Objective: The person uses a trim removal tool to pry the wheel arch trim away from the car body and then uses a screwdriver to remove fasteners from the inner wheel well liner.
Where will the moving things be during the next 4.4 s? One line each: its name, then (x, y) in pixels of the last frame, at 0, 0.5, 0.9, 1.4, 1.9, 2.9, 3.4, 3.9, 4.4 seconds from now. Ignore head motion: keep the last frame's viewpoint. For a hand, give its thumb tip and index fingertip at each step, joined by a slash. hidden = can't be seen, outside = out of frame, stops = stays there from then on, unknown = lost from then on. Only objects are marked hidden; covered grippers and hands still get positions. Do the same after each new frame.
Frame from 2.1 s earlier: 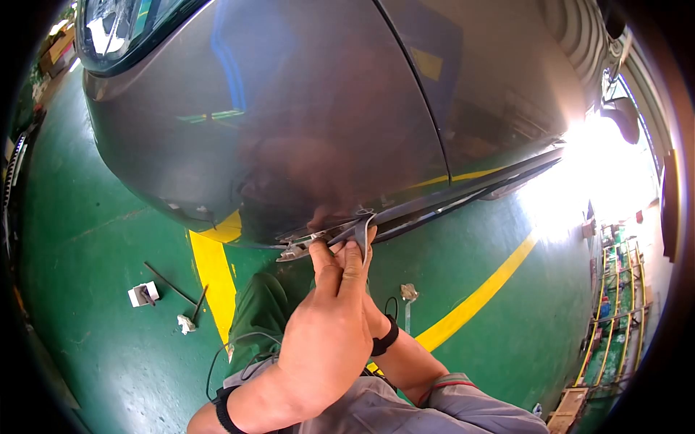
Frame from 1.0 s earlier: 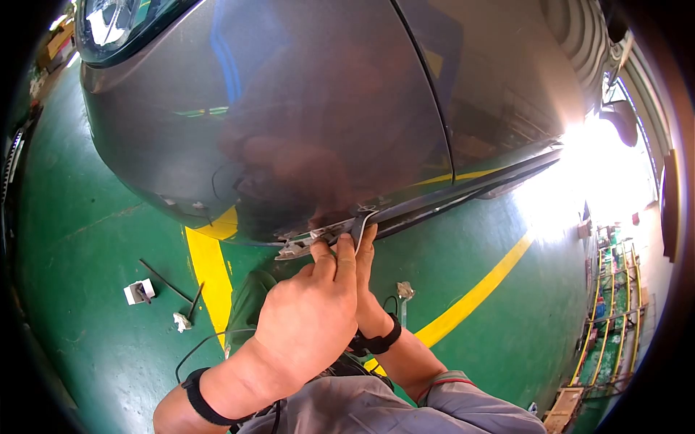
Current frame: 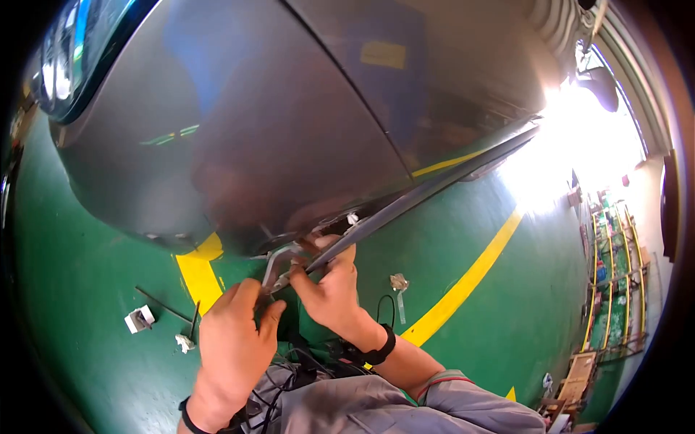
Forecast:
metal forked trim removal tool: (271, 269) (282, 273) (302, 295) (315, 306) (301, 287) (341, 292) (416, 226) (439, 219) (435, 226)
dark gray wheel arch trim: (424, 192) (415, 197) (417, 198) (424, 192) (424, 190) (434, 189) (433, 187) (443, 181) (448, 178)
left hand: (279, 310)/(263, 296) (296, 289)/(282, 278) (302, 295)/(288, 297) (297, 303)/(299, 303) (287, 286)/(290, 274) (325, 321)/(325, 300) (389, 282)/(399, 236) (427, 276)/(422, 233) (424, 277)/(409, 243)
right hand: (294, 267)/(320, 239) (339, 249)/(367, 218) (370, 213)/(398, 196) (382, 209)/(385, 212) (375, 211)/(382, 195) (382, 219)/(400, 177) (370, 220)/(395, 181) (366, 221)/(391, 181) (369, 210)/(393, 184)

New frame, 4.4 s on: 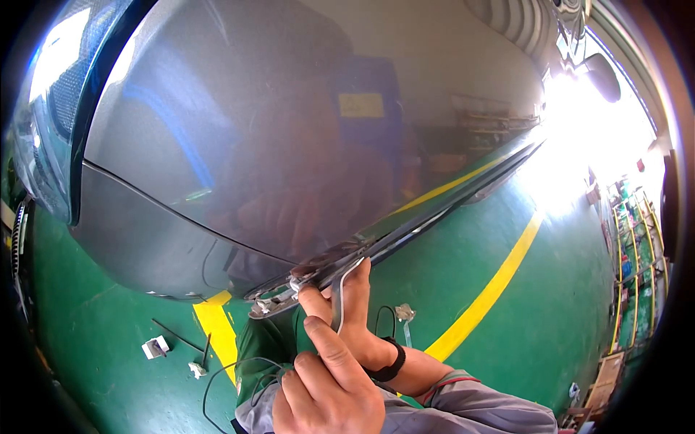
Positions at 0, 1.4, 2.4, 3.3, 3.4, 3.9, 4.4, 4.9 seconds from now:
metal forked trim removal tool: (337, 306) (346, 283) (340, 278) (329, 285) (329, 286) (326, 331) (237, 331) (296, 345)
dark gray wheel arch trim: (389, 241) (379, 242) (384, 245) (381, 250) (381, 249) (379, 254) (375, 252) (371, 256)
left hand: (323, 349)/(302, 323) (328, 318)/(314, 304) (323, 316)/(308, 301) (314, 323)/(303, 291) (313, 324)/(303, 290) (305, 343)/(295, 342) (210, 404)/(214, 372) (291, 383)/(285, 350)
right hand: (304, 279)/(329, 252) (306, 302)/(335, 261) (293, 291)/(333, 251) (303, 286)/(334, 251) (303, 284)/(334, 254) (303, 288)/(330, 256) stops

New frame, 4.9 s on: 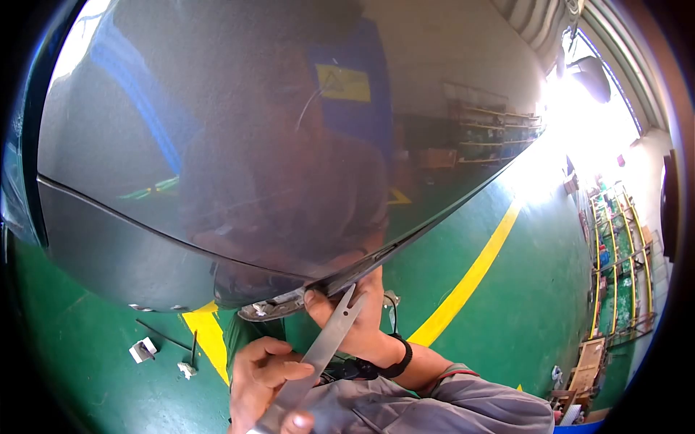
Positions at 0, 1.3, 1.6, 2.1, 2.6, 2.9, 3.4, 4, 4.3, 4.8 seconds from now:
metal forked trim removal tool: (316, 358) (307, 349) (315, 328) (307, 325) (326, 330) (307, 323) (322, 312) (321, 309) (318, 309) (308, 305)
dark gray wheel arch trim: (384, 254) (385, 250) (384, 247) (382, 250) (383, 249) (382, 249) (381, 252) (377, 255) (373, 257) (362, 268)
left hand: (316, 399)/(305, 365) (303, 428)/(288, 371) (297, 388)/(297, 348) (280, 387)/(288, 343) (305, 376)/(298, 369) (282, 358)/(276, 351) (291, 359)/(289, 321) (288, 356)/(289, 317) (284, 349)/(282, 314) (279, 332)/(279, 318)
right hand: (309, 293)/(339, 253) (305, 289)/(332, 253) (304, 287)/(335, 248) (301, 288)/(331, 254) (305, 285)/(326, 254) (303, 288)/(331, 254) (303, 289)/(332, 255) (302, 291)/(327, 254) (298, 291)/(322, 258) (296, 298)/(320, 262)

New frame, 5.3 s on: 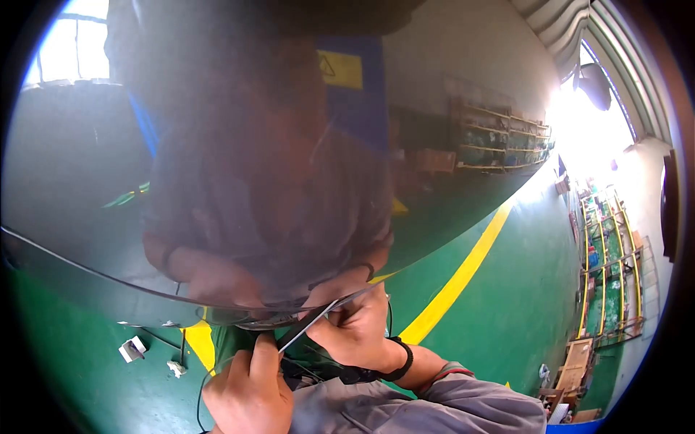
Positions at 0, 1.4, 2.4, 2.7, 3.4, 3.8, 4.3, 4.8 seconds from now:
metal forked trim removal tool: (303, 328) (323, 326) (330, 324) (346, 326) (332, 341) (340, 344) (339, 339) (352, 339)
dark gray wheel arch trim: (364, 291) (350, 301) (365, 299) (423, 269) (443, 240) (451, 238) (488, 211) (491, 201)
left hand: (275, 356)/(277, 350) (289, 358)/(287, 338) (287, 358)/(290, 335) (301, 364)/(304, 344) (309, 358)/(304, 358) (304, 355)/(306, 353) (299, 338)/(301, 345) (303, 329)/(307, 337)
right hand: (305, 308)/(322, 282) (303, 306)/(311, 311) (312, 314)/(326, 295) (327, 335)/(356, 282) (364, 321)/(387, 261) (414, 285)/(408, 250) (425, 248)/(441, 209) (428, 243)/(419, 218)

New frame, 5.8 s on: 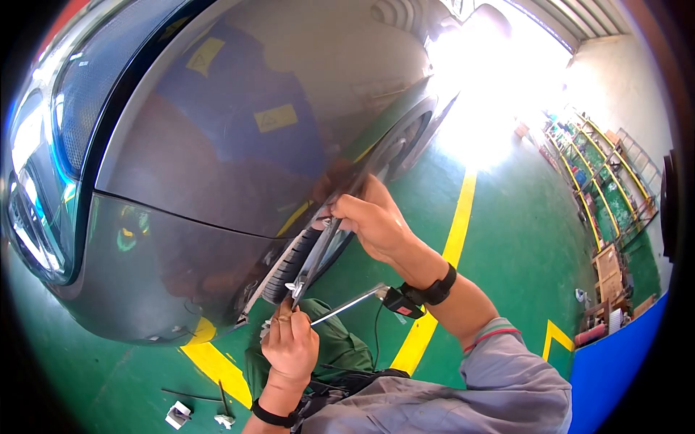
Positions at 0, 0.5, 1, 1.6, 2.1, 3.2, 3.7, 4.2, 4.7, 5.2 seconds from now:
metal forked trim removal tool: (339, 309) (344, 317) (283, 315) (307, 332) (328, 340) (323, 336) (316, 333) (317, 335) (269, 340) (272, 354)
dark gray wheel arch trim: (375, 155) (370, 160) (354, 168) (348, 159) (341, 180) (339, 165) (343, 151) (343, 153) (282, 153) (83, 183)
left hand: (295, 309)/(298, 317) (302, 313)/(305, 323) (272, 330)/(271, 336) (288, 349)/(289, 349) (299, 364)/(301, 360) (303, 360)/(302, 346) (299, 362)/(294, 340) (298, 364)/(297, 344) (288, 354)/(288, 360) (281, 349)/(284, 356)
right hand: (335, 203)/(326, 187) (321, 213)/(318, 215) (319, 208)/(315, 208) (331, 212)/(329, 206) (284, 280)/(284, 269) (264, 276)/(264, 276) (280, 256)/(288, 254) (282, 248)/(286, 247) (279, 254)/(276, 254) (276, 297)/(275, 293)

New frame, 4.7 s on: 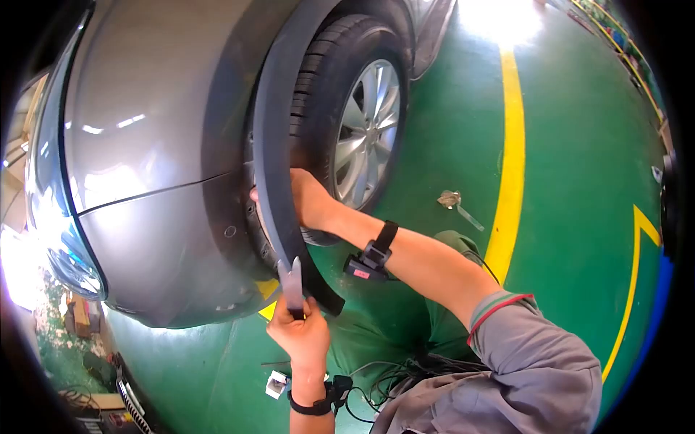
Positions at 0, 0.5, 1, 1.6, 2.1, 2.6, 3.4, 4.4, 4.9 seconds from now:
metal forked trim removal tool: (291, 288) (261, 304) (272, 280) (260, 284) (244, 304) (247, 361) (307, 359) stops
dark gray wheel arch trim: (274, 103) (125, 196) (124, 161) (144, 256) (158, 291) (275, 280) stops
small open white box: (276, 384) (276, 384) (276, 384) (276, 384) (276, 384) (276, 384) (274, 386) (333, 347) (334, 346)
left hand: (310, 299)/(306, 305) (304, 294)/(299, 302) (310, 297)/(304, 300) (300, 292)/(293, 297) (298, 305)/(286, 313) (270, 369)/(272, 370) (273, 387)/(280, 385) (330, 359)/(326, 363) (322, 371)/(317, 375)
right hand: (256, 197)/(259, 198) (291, 241)/(292, 236) (294, 236)/(296, 235) (325, 283)/(321, 283) (325, 285)/(324, 283) (313, 273)/(309, 268) (315, 294)/(314, 291) (343, 301)/(343, 297) (343, 300)/(342, 297)

